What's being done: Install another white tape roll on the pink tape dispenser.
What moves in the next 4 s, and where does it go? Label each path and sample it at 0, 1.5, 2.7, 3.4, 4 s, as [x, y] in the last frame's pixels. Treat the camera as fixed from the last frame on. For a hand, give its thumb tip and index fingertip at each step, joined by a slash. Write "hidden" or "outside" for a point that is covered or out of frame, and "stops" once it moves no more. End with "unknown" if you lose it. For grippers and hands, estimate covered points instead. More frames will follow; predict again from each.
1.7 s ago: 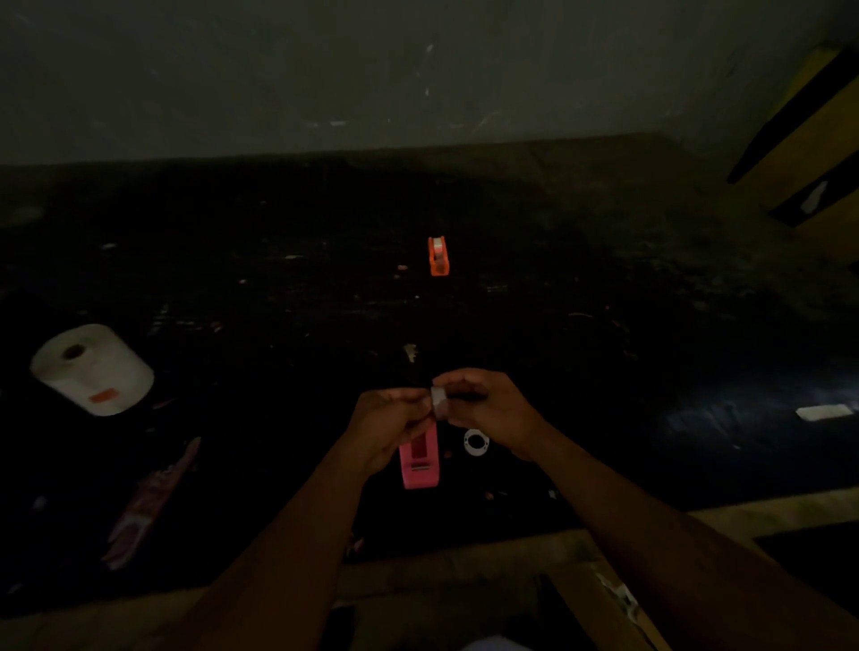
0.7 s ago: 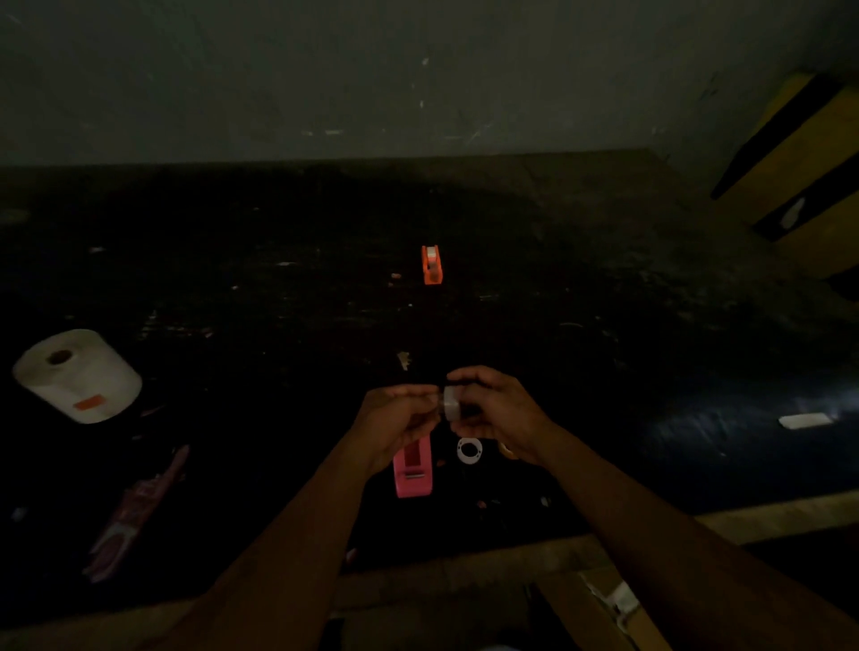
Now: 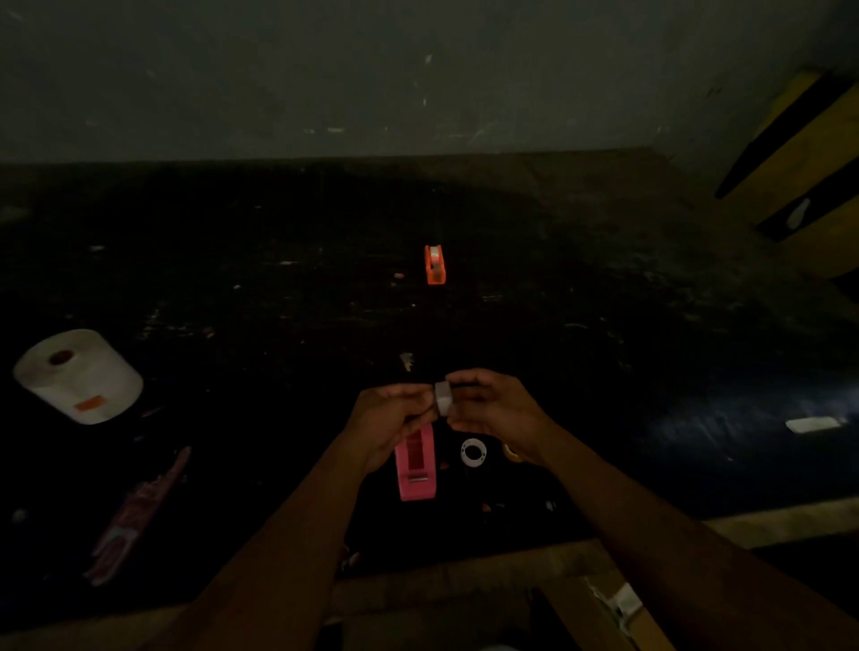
pink tape dispenser: [416, 468] [416, 468] [415, 459] [412, 453] [413, 362]
wide white tape roll: [443, 397] [415, 435] [417, 448] [419, 440] [414, 359]
left hand: [430, 399]/[435, 391] [422, 442]/[412, 425] [421, 442]/[405, 436] [420, 436]/[406, 437] [411, 352]/[401, 357]
right hand: [448, 410]/[446, 383] [416, 437]/[420, 438] [408, 446]/[430, 446] [406, 435]/[427, 449] [408, 349]/[425, 360]

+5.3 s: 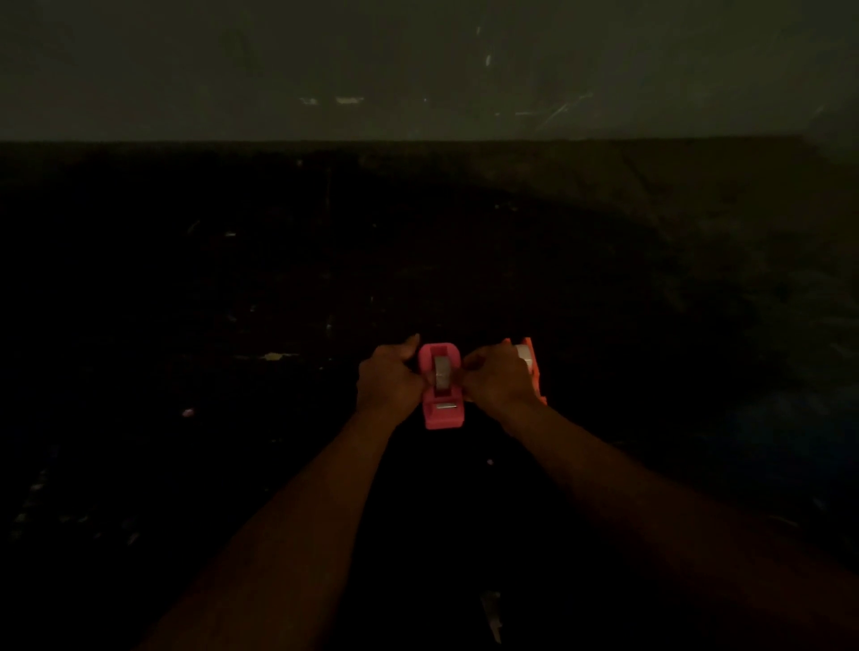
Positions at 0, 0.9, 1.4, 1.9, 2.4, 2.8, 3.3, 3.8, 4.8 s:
left hand: [434, 369]/[416, 338] [438, 374]/[431, 352] [436, 363]/[429, 349] [436, 371]/[426, 346] [441, 373]/[431, 350] [431, 371]/[428, 347] [436, 373]/[428, 349] [435, 369]/[431, 355] [392, 408]/[380, 384]
right hand: [455, 373]/[452, 375] [441, 371]/[439, 376] [448, 388]/[439, 393] [454, 415]/[437, 403] [456, 440]/[444, 430] [454, 448]/[440, 433] [448, 421]/[453, 412] [440, 414]/[452, 373] [458, 451]/[471, 400]

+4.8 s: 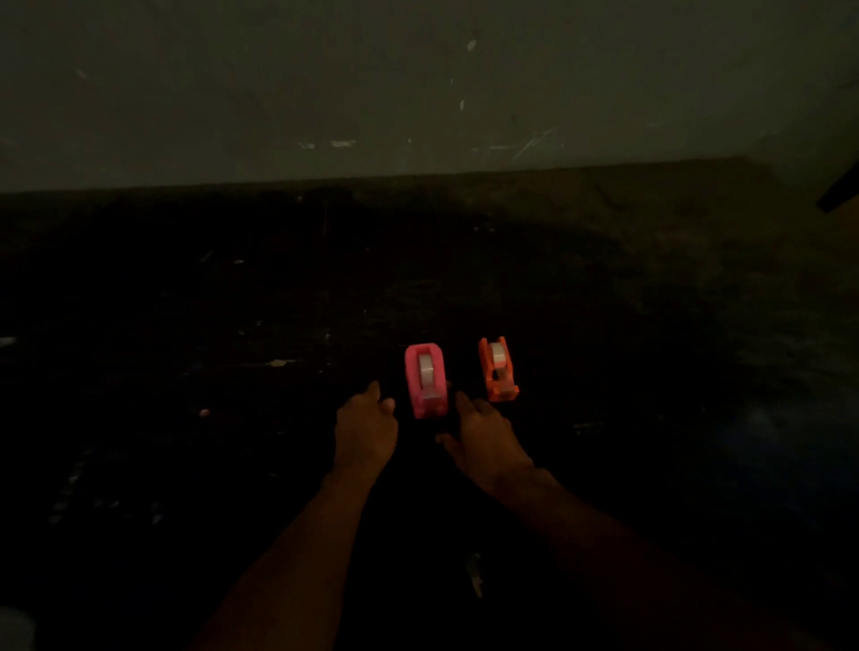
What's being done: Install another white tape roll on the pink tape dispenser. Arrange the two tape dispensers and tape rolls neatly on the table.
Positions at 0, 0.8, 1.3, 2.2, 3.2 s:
small white tape roll: hidden outside outside [297, 498] [331, 390]
small yellowish tape roll: hidden outside outside [396, 473] [360, 389]
left hand: [382, 399]/[372, 381] outside outside [301, 518]/[293, 479] [334, 400]/[322, 376]
right hand: [441, 433]/[452, 391] outside outside [394, 479]/[402, 450] [361, 395]/[368, 381]

